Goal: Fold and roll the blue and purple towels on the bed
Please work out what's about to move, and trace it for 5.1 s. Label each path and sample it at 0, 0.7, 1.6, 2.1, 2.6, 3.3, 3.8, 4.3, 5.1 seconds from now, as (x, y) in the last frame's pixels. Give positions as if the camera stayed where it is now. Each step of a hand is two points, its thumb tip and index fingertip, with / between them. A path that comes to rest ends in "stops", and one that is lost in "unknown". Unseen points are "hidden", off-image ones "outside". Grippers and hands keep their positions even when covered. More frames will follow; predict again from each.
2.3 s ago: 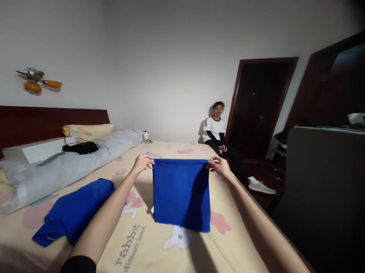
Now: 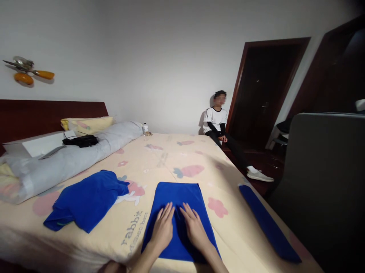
left hand: (168, 223)/(173, 208) (164, 207)/(165, 196) (170, 200)/(169, 190) (160, 262)/(169, 243) (141, 244)/(150, 241) (168, 243)/(176, 227) (148, 241)/(157, 226) (144, 239)/(154, 234) (173, 244)/(179, 225)
right hand: (187, 221)/(181, 209) (185, 205)/(187, 196) (192, 198)/(193, 191) (206, 265)/(199, 245) (214, 250)/(210, 246) (189, 246)/(184, 230) (210, 248)/(202, 232) (212, 241)/(208, 241) (183, 243)/(178, 225)

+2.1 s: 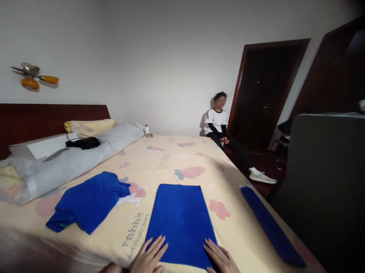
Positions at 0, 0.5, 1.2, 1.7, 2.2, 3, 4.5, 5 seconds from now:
blue towel: (181, 221) (181, 219) (180, 214) (180, 214) (180, 219) stops
left hand: (161, 263)/(170, 243) (143, 244)/(152, 241) (170, 244)/(177, 228) (150, 241)/(159, 227) (146, 239)/(155, 234) (174, 245)/(181, 225) (161, 229)/(166, 215) (156, 237)/(164, 220)
right hand: (208, 266)/(201, 246) (216, 251)/(211, 247) (190, 247)/(186, 230) (212, 249)/(204, 233) (213, 242)/(210, 242) (184, 244)/(180, 225) (198, 233)/(195, 219) (208, 241)/(200, 223)

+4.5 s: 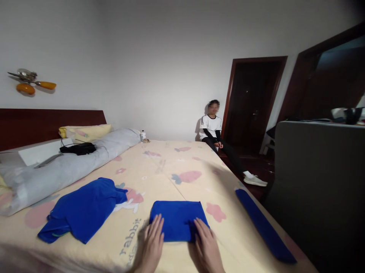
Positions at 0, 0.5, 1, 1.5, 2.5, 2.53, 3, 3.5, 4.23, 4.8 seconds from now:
blue towel: (178, 221) (177, 221) (176, 225) (177, 223) (175, 213) (175, 213) (176, 211) (176, 211) (192, 223) (232, 168)
left hand: (160, 234)/(165, 219) (154, 242)/(162, 225) (145, 232)/(151, 224) (161, 239)/(169, 219) (149, 212)/(153, 207) (149, 212)/(152, 207) (170, 221)/(176, 205) (154, 220)/(159, 206) (186, 256)/(187, 249) (179, 252)/(185, 241)
right hand: (196, 236)/(192, 221) (206, 243)/(198, 226) (205, 228)/(201, 222) (191, 237)/(186, 222) (201, 211)/(198, 204) (201, 211)/(198, 204) (184, 222)/(177, 205) (201, 215)/(193, 204) (194, 207)/(187, 199) (238, 158)/(232, 152)

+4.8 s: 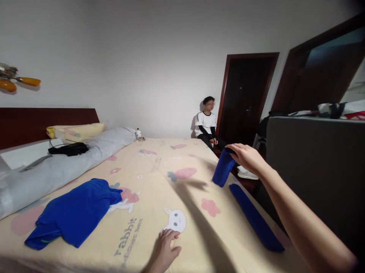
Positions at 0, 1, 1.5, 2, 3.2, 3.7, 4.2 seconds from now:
blue towel: (225, 165) (239, 212) stops
blue towel: (77, 211) (77, 211) (77, 206) (80, 201) (160, 230) (165, 228) (164, 229)
left hand: (175, 249)/(180, 238) (128, 227)/(133, 220) (85, 217)/(85, 220) (93, 176)/(94, 175) (133, 233)/(131, 232) (143, 231)/(142, 234) (157, 238)/(161, 236)
right hand: (231, 154)/(225, 149) (253, 253)/(248, 238) unknown

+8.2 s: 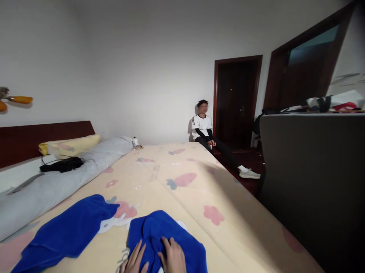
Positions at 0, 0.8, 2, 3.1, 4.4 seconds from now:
blue towel: (164, 243) (181, 253) (188, 247) (184, 238) (182, 231)
left hand: (143, 260)/(145, 244) (143, 257)/(144, 246) (138, 216)/(135, 215) (132, 207)/(132, 207) (120, 246)/(118, 243)
right hand: (162, 253)/(160, 236) (235, 239)/(232, 240) (232, 201)/(230, 205) (231, 206)/(230, 207) (240, 234)/(242, 228)

